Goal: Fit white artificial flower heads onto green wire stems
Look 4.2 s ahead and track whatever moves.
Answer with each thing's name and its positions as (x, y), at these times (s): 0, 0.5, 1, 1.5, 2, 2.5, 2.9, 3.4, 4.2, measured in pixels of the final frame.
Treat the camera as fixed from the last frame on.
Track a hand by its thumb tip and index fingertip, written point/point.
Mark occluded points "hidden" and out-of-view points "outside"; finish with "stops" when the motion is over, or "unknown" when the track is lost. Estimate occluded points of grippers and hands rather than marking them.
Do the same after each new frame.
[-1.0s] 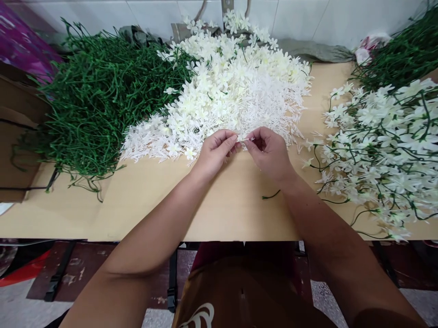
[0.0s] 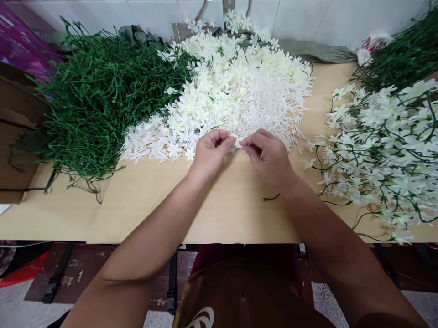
left hand: (237, 138)/(233, 142) (239, 143)/(238, 142) (247, 140)/(238, 144) (242, 138)/(235, 134) (245, 141)/(238, 139) (242, 144)/(236, 140) (239, 147)/(234, 143) (238, 151)/(235, 145) (244, 144)/(237, 142)
right hand: (246, 146)/(242, 150) (243, 145)/(246, 143) (241, 147)/(246, 146) (244, 143)/(249, 142) (245, 140)/(251, 139) (235, 139)/(247, 143) (238, 143)/(247, 143) (240, 145)/(246, 147) (235, 145)/(242, 145)

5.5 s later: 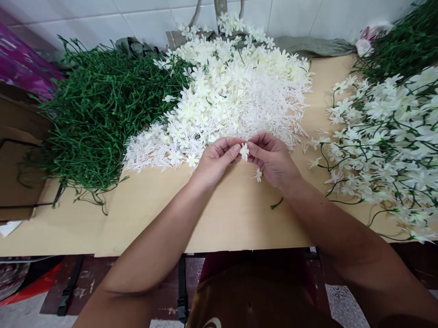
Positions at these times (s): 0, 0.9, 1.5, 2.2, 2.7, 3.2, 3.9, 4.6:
white flower head: (244, 151) (233, 157) (229, 158) (226, 157) (228, 160) (229, 161) (236, 150) (237, 151)
left hand: (246, 144)/(243, 143) (242, 138)/(234, 149) (239, 133)/(237, 151) (243, 151)/(232, 155) (243, 153)/(235, 154) (243, 147)/(235, 153) (241, 143)/(237, 145) (247, 145)/(238, 146)
right hand: (245, 144)/(251, 144) (233, 152)/(243, 151) (230, 155)/(240, 154) (232, 160)/(236, 164) (233, 161)/(229, 154) (233, 159)/(232, 159) (234, 149)/(242, 149) (233, 150)/(243, 149)

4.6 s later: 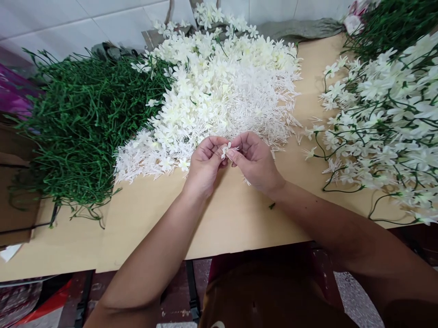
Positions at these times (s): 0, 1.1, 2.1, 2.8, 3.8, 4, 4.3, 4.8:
white flower head: (227, 150) (233, 149) (229, 150) (226, 149) (256, 124) (261, 122) (259, 122) (276, 110)
green wire stem with one white flower: (273, 205) (273, 205) (273, 205) (273, 205) (273, 205) (305, 211) (303, 221) (299, 196)
left hand: (237, 144)/(227, 145) (239, 147)/(229, 145) (226, 147)/(222, 153) (230, 144)/(220, 150) (281, 198)/(290, 200) (291, 207)/(300, 207) (296, 213)/(304, 213) (290, 194)/(291, 195)
right hand: (222, 150)/(234, 148) (227, 145)/(239, 144) (219, 152)/(239, 154) (222, 157)/(229, 149) (248, 117)/(258, 126) (253, 114)/(264, 122) (254, 115)/(266, 123) (267, 102)/(278, 112)

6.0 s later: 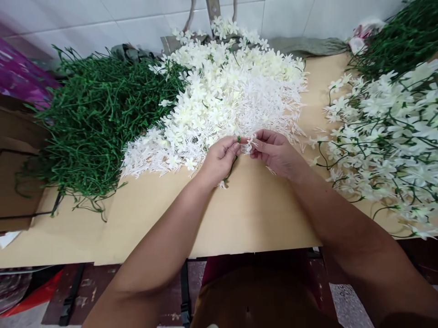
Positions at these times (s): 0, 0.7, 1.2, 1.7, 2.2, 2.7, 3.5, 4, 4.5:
white flower head: (250, 143) (248, 147) (248, 147) (245, 147) (245, 149) (244, 151) (246, 150) (247, 153) (246, 148)
left hand: (243, 142)/(243, 150) (244, 148)/(234, 160) (246, 147)/(233, 159) (245, 144)/(233, 158) (246, 144)/(231, 159) (246, 147)/(230, 160) (250, 150)/(233, 160) (253, 152)/(235, 163) (249, 147)/(234, 159)
right hand: (251, 142)/(256, 144) (247, 147)/(252, 148) (247, 146)/(251, 148) (244, 146)/(250, 148) (244, 149)/(250, 149) (244, 151)/(250, 153) (246, 152)/(252, 153) (247, 156)/(253, 154) (248, 148)/(250, 151)

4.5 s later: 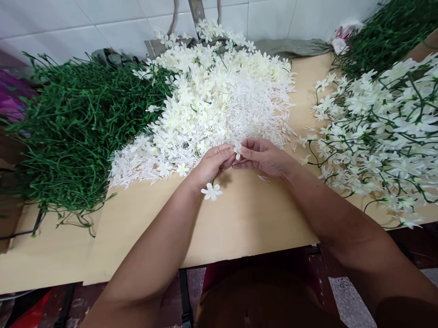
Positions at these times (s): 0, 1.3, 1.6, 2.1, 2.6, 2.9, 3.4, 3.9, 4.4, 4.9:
green wire stem with one white flower: (221, 170) (226, 170) (224, 170) (220, 164) hidden outside stops
left hand: (240, 149)/(226, 163) (244, 148)/(232, 162) (243, 148)/(230, 162) (238, 148)/(231, 155) (234, 145)/(239, 151) (233, 150)/(240, 156) (240, 153)/(245, 160) (242, 157)/(247, 161) (243, 157)/(247, 162) (243, 155)/(244, 164)
right hand: (239, 151)/(242, 154) (235, 156)/(241, 154) (230, 157)/(239, 155) (222, 148)/(239, 147) (302, 156)/(297, 127) (264, 196)/(277, 159) (248, 178)/(271, 150) (261, 127)/(288, 115) (254, 106)/(274, 104) (288, 100)/(305, 102)

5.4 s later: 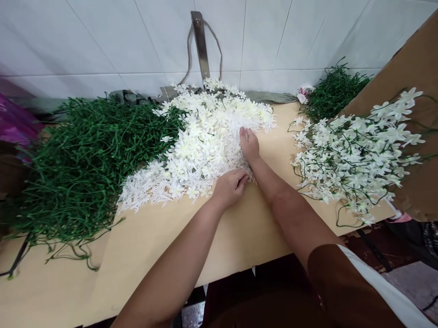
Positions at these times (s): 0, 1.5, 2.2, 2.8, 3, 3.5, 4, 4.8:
pile of thin white plastic stamens: (234, 146) (243, 138) stops
white flower head: hidden (210, 155) (198, 139) (229, 163) (227, 163) stops
left hand: (246, 177)/(248, 182) (209, 160)/(209, 150) (199, 141)/(201, 137) (225, 168)/(226, 162) (227, 169)/(221, 160) (222, 166)/(218, 165) (226, 165)/(221, 166) (228, 164)/(222, 165)
right hand: (240, 127)/(243, 128) (240, 142)/(243, 140) (241, 150)/(241, 147) (232, 161)/(233, 161) (237, 157)/(238, 158) (232, 166)/(232, 170) (231, 166)/(233, 171) (228, 167)/(228, 168)

